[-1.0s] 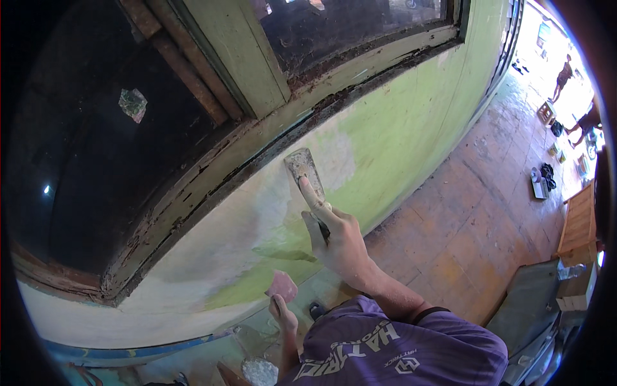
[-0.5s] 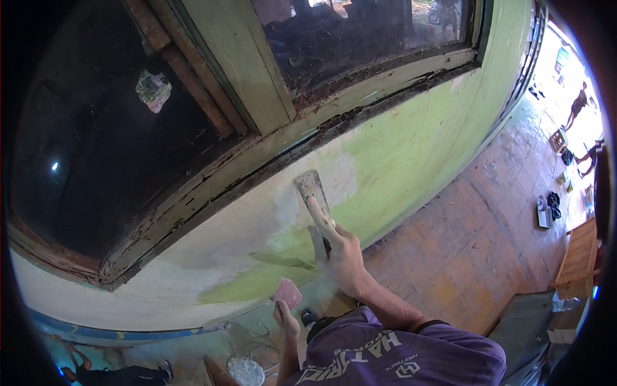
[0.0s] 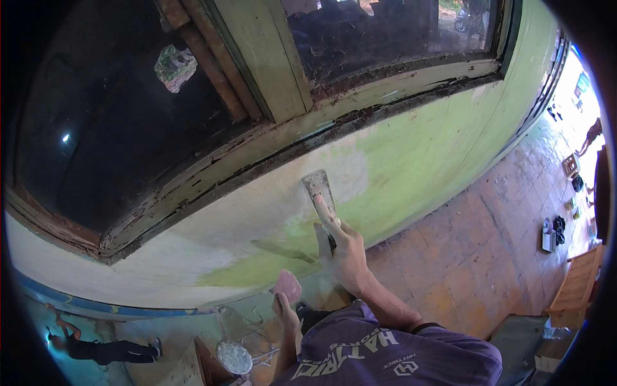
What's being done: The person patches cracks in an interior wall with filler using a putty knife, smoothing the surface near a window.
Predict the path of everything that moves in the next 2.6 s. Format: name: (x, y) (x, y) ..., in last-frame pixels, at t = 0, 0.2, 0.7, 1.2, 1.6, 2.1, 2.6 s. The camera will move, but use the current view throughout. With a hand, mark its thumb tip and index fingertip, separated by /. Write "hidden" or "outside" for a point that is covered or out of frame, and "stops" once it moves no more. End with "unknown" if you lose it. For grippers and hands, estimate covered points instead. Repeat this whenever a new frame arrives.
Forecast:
metal putty knife: (321, 199) (317, 195) (338, 191) (343, 194) (350, 186) (342, 158) (370, 260)
pink plastic scraper: (286, 288) (284, 287) (285, 291) (284, 302) (289, 316) (303, 357) (314, 356)
left hand: (278, 294)/(286, 291) (276, 294)/(284, 290) (279, 299)/(285, 296) (279, 308)/(280, 302) (283, 326)/(287, 320) (298, 367)/(296, 358) (306, 366)/(304, 356)
right hand: (318, 228)/(319, 194) (320, 231)/(320, 195) (338, 220)/(336, 184) (345, 223)/(341, 187) (353, 210)/(348, 176) (349, 190)/(343, 152) (374, 271)/(368, 260)

